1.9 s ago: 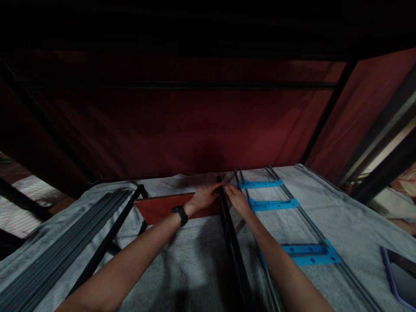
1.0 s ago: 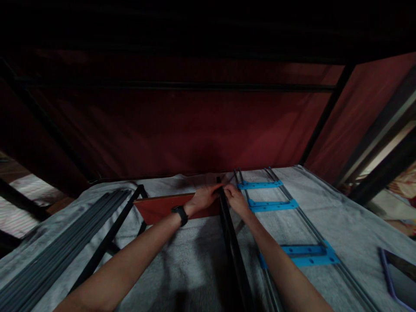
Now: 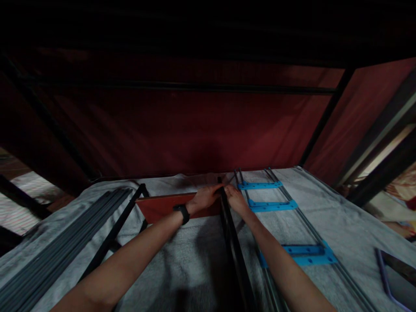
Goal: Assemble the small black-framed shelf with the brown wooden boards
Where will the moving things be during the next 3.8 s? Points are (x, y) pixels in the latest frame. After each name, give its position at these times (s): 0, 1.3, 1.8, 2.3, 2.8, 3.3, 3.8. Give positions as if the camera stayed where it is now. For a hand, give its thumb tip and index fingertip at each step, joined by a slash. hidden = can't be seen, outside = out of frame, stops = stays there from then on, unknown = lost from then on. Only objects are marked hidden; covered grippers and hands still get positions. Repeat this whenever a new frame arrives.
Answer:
left hand: (219, 195)/(224, 185) (131, 199)/(134, 204) unknown

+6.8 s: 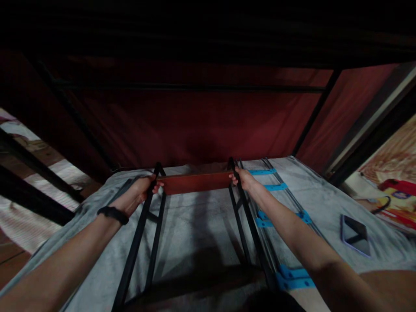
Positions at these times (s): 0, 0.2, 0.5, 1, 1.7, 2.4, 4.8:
small black-framed shelf with brown wooden boards: (196, 184) (194, 176) (192, 157) (188, 186) (187, 214) (188, 216) (190, 202)
right hand: (235, 168)/(234, 170) (242, 160)/(241, 162) (256, 140)/(251, 148) (284, 179)/(264, 178) (301, 210)/(277, 201) (296, 209)/(279, 201) (287, 202)/(288, 208)

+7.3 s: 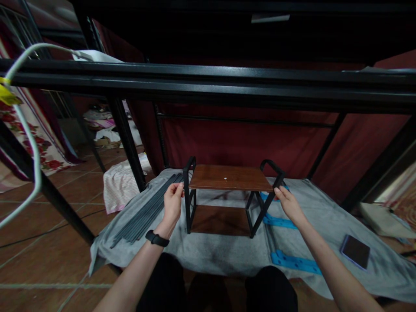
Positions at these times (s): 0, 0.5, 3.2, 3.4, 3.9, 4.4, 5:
left hand: (183, 184)/(183, 188) (185, 186)/(185, 185) (192, 164)/(189, 166) (194, 165)/(190, 166) (193, 164)/(191, 167) (193, 164)/(191, 164) (191, 181)/(186, 173)
right hand: (275, 189)/(274, 195) (276, 189)/(275, 194) (272, 188)/(269, 192) (273, 188)/(271, 192) (273, 188)/(271, 193) (273, 188)/(272, 193) (277, 181)/(271, 183)

